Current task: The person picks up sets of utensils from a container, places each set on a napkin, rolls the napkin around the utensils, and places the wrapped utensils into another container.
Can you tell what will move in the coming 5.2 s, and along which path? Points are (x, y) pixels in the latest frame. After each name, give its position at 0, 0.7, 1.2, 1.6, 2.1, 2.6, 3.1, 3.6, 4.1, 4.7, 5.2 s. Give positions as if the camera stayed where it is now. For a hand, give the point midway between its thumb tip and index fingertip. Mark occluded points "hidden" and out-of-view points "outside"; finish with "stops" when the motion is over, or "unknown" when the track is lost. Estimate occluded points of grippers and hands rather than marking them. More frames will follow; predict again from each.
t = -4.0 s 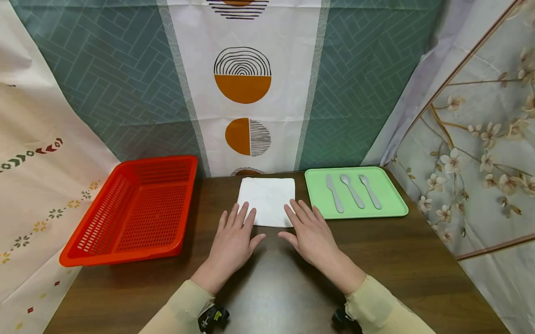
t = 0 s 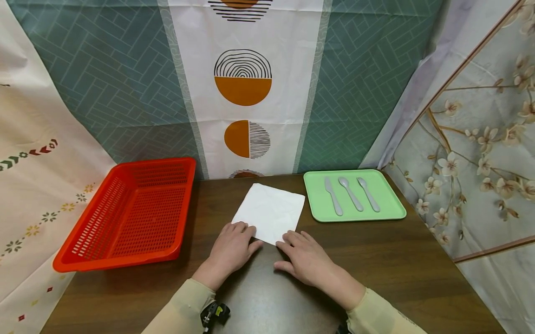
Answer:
white paper napkin: (268, 212) (268, 218) (270, 218) (270, 220) (268, 223) (268, 225) stops
right hand: (274, 256) (272, 255) (283, 234) (282, 238) (281, 245) (275, 244) (275, 246) stops

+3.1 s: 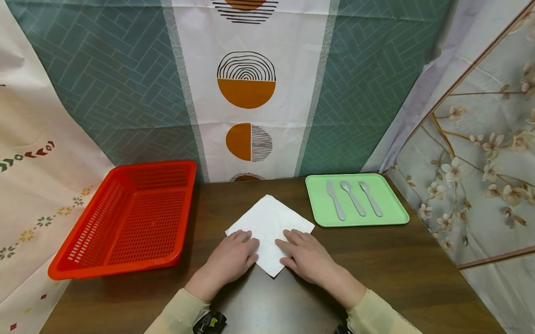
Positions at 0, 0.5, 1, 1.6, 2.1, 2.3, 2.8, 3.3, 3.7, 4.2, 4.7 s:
right hand: (278, 252) (278, 252) (278, 253) (278, 253) (278, 255) (278, 254) (281, 245) (292, 234) (299, 227) (308, 219) (316, 213)

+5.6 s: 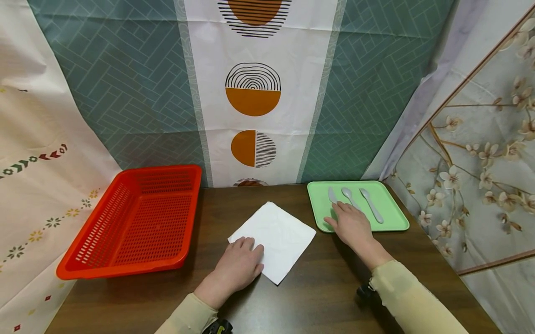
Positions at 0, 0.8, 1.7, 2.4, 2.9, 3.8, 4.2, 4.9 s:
right hand: (328, 212) (332, 212) (338, 211) (339, 211) (338, 210) (335, 207) (334, 207) (327, 206)

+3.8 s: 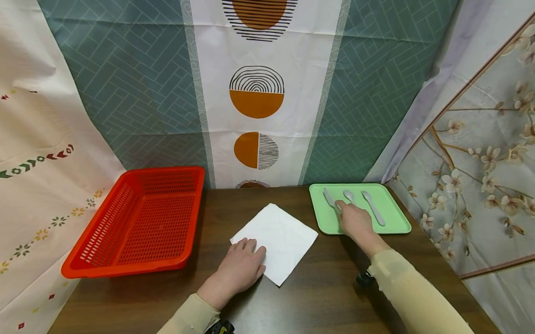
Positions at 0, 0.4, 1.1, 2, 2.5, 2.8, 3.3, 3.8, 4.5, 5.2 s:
gray plastic knife: (336, 207) (335, 206) (329, 207) (318, 209) (306, 211) (295, 216) (282, 221) (276, 224) stops
right hand: (337, 209) (336, 209) (329, 208) (317, 211) (304, 217) (293, 222) (279, 226) (273, 228) (272, 227) (276, 236)

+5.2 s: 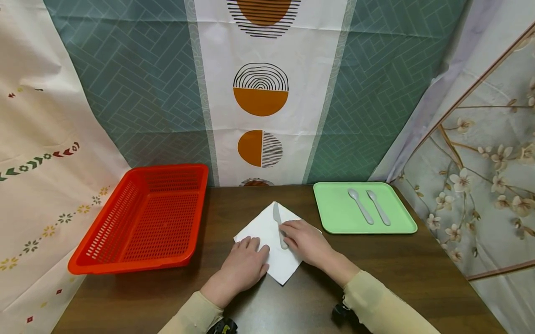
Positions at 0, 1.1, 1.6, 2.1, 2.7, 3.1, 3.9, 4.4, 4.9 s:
right hand: (279, 234) (276, 239) (273, 239) (273, 239) (273, 239) (273, 239) (274, 235) (283, 229) (293, 226)

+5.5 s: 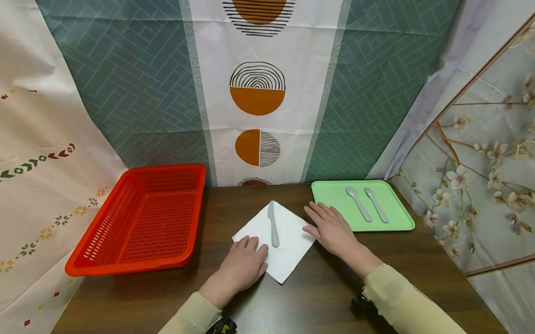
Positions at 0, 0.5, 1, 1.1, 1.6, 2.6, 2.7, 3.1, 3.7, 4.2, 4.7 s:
right hand: (304, 219) (316, 215) (326, 213) (327, 213) (332, 210) (340, 207) (341, 207) (344, 207) (348, 208) stops

